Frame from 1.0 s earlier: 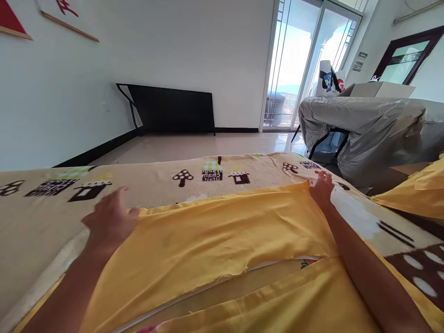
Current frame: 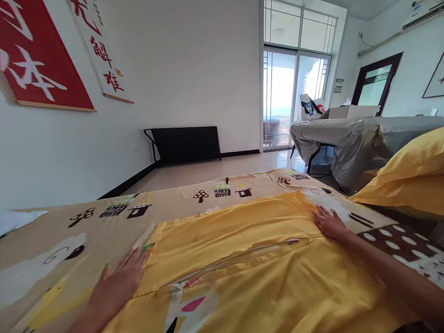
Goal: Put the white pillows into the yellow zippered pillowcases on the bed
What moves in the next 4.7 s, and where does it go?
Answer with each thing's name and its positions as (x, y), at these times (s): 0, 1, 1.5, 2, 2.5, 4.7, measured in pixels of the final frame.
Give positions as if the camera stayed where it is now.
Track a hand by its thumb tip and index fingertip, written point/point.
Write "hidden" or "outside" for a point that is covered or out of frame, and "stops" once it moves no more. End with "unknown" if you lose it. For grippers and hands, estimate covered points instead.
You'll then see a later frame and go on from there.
yellow zippered pillowcase: (243, 264) (241, 270) (245, 269) (250, 268) (252, 265) (245, 253)
right hand: (313, 220)/(308, 212) (261, 266)/(266, 274) (270, 244)/(265, 246) (283, 240)/(279, 242) (296, 240)/(296, 240) (294, 203)/(293, 197)

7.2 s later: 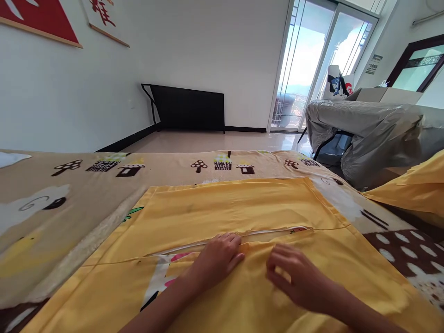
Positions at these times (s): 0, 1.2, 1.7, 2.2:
yellow zippered pillowcase: (239, 248) (235, 254) (237, 276) (238, 288)
right hand: (266, 278)/(269, 284) (329, 268)/(321, 241) (288, 298)/(278, 260) (336, 252)/(326, 234)

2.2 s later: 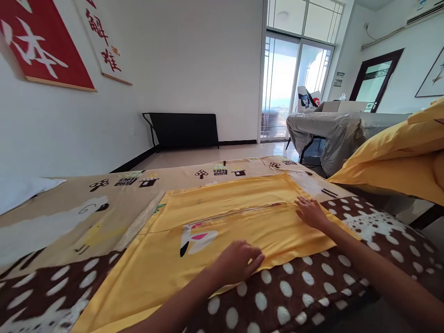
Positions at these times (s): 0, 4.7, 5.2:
white pillow: (22, 191) (250, 194) (265, 188)
left hand: (264, 256)/(261, 265) (270, 185)/(271, 188) (232, 172)/(240, 181)

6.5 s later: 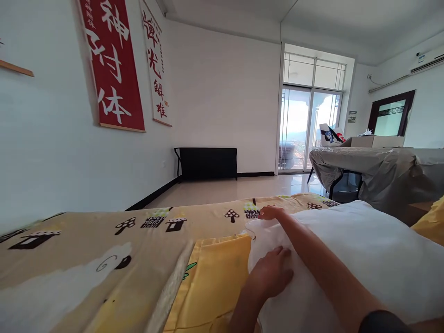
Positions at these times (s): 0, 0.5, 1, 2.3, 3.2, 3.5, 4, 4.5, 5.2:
yellow zippered pillowcase: (219, 287) (219, 287) (219, 287) (282, 301) (236, 284) (236, 284) (236, 284) (236, 284) (324, 293)
white pillow: (347, 264) (345, 272) (369, 261) hidden (358, 258) (352, 248) (356, 239) (392, 236) (422, 227)
left hand: (291, 275)/(292, 253) (292, 287)/(292, 261) unknown
right hand: (259, 215)/(260, 211) (261, 216)/(265, 216) outside/(286, 298) unknown

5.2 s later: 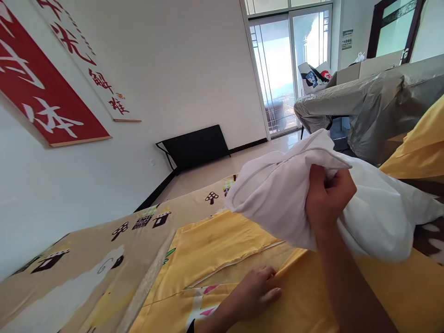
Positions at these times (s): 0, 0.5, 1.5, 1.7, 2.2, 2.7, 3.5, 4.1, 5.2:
yellow zippered pillowcase: (260, 264) (266, 272) (236, 305) (236, 308) (217, 328) outside (198, 314) (190, 309) outside
white pillow: (326, 199) (325, 201) (303, 227) (296, 228) (276, 233) (269, 237) (267, 259) (266, 262) (279, 246)
left hand: (278, 293)/(280, 287) (261, 252)/(269, 250) (213, 261)/(221, 254) (207, 266)/(215, 263) (202, 288)/(206, 290) (199, 312)/(196, 313) (198, 275)/(210, 268) (195, 255)/(213, 239) (196, 266)/(200, 262)
right hand: (316, 164)/(317, 179) (317, 168)/(319, 180) (214, 251)/(212, 254) (219, 255)/(217, 259) (221, 251)/(223, 256) (219, 239)/(222, 241) (212, 296)/(214, 301) (209, 320)/(209, 325) (214, 265)/(215, 270)

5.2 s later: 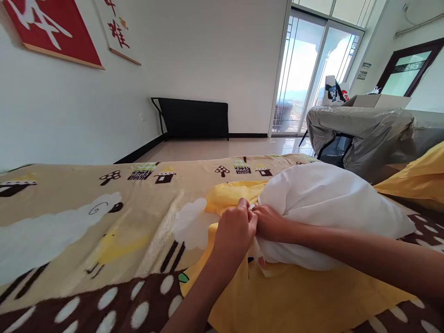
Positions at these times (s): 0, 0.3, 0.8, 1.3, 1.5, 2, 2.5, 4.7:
yellow zippered pillowcase: (267, 277) (264, 281) (248, 280) (241, 260) (241, 264) (215, 238) (226, 230) (243, 240)
white pillow: (326, 213) (329, 216) (322, 224) (331, 228) (330, 230) (330, 214) (324, 223) hidden
left hand: (249, 214)/(250, 213) (247, 213)/(248, 214) (249, 218)/(248, 218) (244, 223)/(244, 214) (238, 224)/(242, 214) (247, 212)/(249, 212) (263, 221)/(267, 220) (294, 258)/(297, 259)
right hand: (251, 221)/(250, 226) (257, 237)/(254, 234) (268, 205)/(266, 199) (274, 225)/(274, 228) (273, 237)/(274, 242) (261, 274)/(263, 274) (256, 190)/(255, 192) unknown

